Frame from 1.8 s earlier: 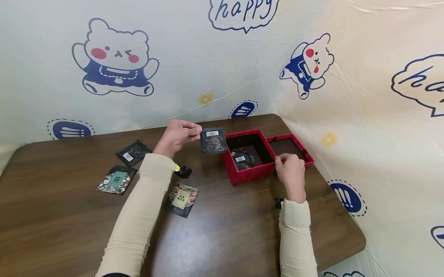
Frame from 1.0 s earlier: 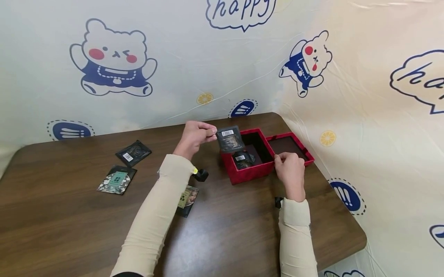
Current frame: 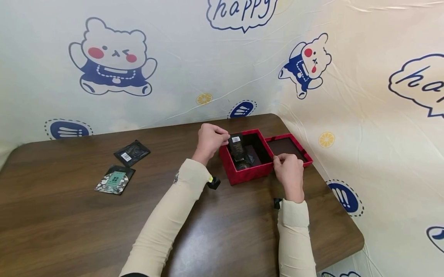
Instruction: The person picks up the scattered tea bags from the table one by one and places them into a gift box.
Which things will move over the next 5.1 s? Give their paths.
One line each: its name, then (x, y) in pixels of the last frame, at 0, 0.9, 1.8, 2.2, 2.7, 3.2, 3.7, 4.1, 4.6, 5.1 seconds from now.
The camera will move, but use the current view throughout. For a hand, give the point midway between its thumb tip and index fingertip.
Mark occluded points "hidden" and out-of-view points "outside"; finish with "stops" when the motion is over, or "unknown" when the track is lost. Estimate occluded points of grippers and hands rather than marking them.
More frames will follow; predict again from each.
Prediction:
black tea bag with barcode: (237, 146) (239, 154) (239, 157) stops
left hand: (223, 135) (229, 140) (230, 142) (227, 141) (213, 139) (194, 146) (182, 155) (177, 166) (170, 181) (167, 185)

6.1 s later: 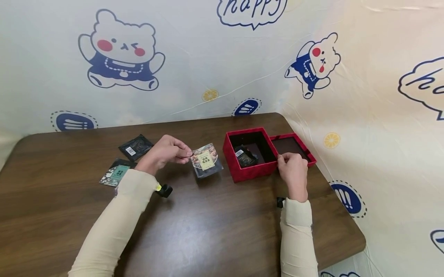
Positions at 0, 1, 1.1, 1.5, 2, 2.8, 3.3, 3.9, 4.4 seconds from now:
tea bag with yellow label: (206, 161) (227, 141) (229, 141) (234, 140) (240, 141) (243, 147) (244, 150) (245, 154) (245, 154)
left hand: (184, 154) (204, 135) (207, 135) (212, 134) (221, 134) (231, 140) (233, 142) (223, 137) (205, 136)

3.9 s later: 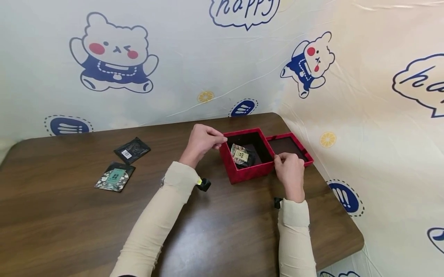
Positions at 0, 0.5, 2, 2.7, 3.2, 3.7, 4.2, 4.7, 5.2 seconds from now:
black tea bag with barcode: (132, 151) (132, 151) (132, 151) (139, 150) (139, 153) (144, 147) (162, 132) (189, 132) (211, 138)
left hand: (219, 138) (200, 138) (141, 138) (133, 139) (127, 139) (125, 138) (142, 126) (168, 123) (192, 128)

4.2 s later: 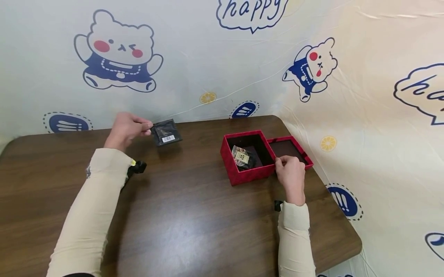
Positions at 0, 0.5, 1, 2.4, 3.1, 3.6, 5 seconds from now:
black tea bag with barcode: (166, 132) (193, 133) (215, 139) (244, 145) (243, 154) stops
left hand: (144, 125) (171, 123) (195, 129) (228, 134) (234, 140) (228, 137) (156, 146)

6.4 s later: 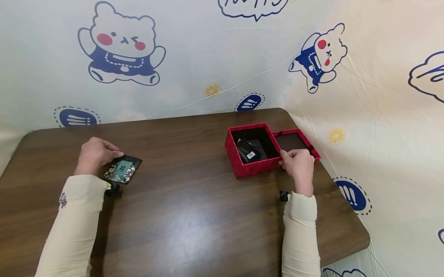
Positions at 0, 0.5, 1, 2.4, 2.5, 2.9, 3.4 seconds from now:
tea bag with teal label: (122, 169) (123, 170) (141, 159) (202, 133) (206, 133) (221, 134) (239, 137)
left hand: (113, 153) (113, 157) (119, 150) (180, 124) (183, 124) (199, 124) (217, 126)

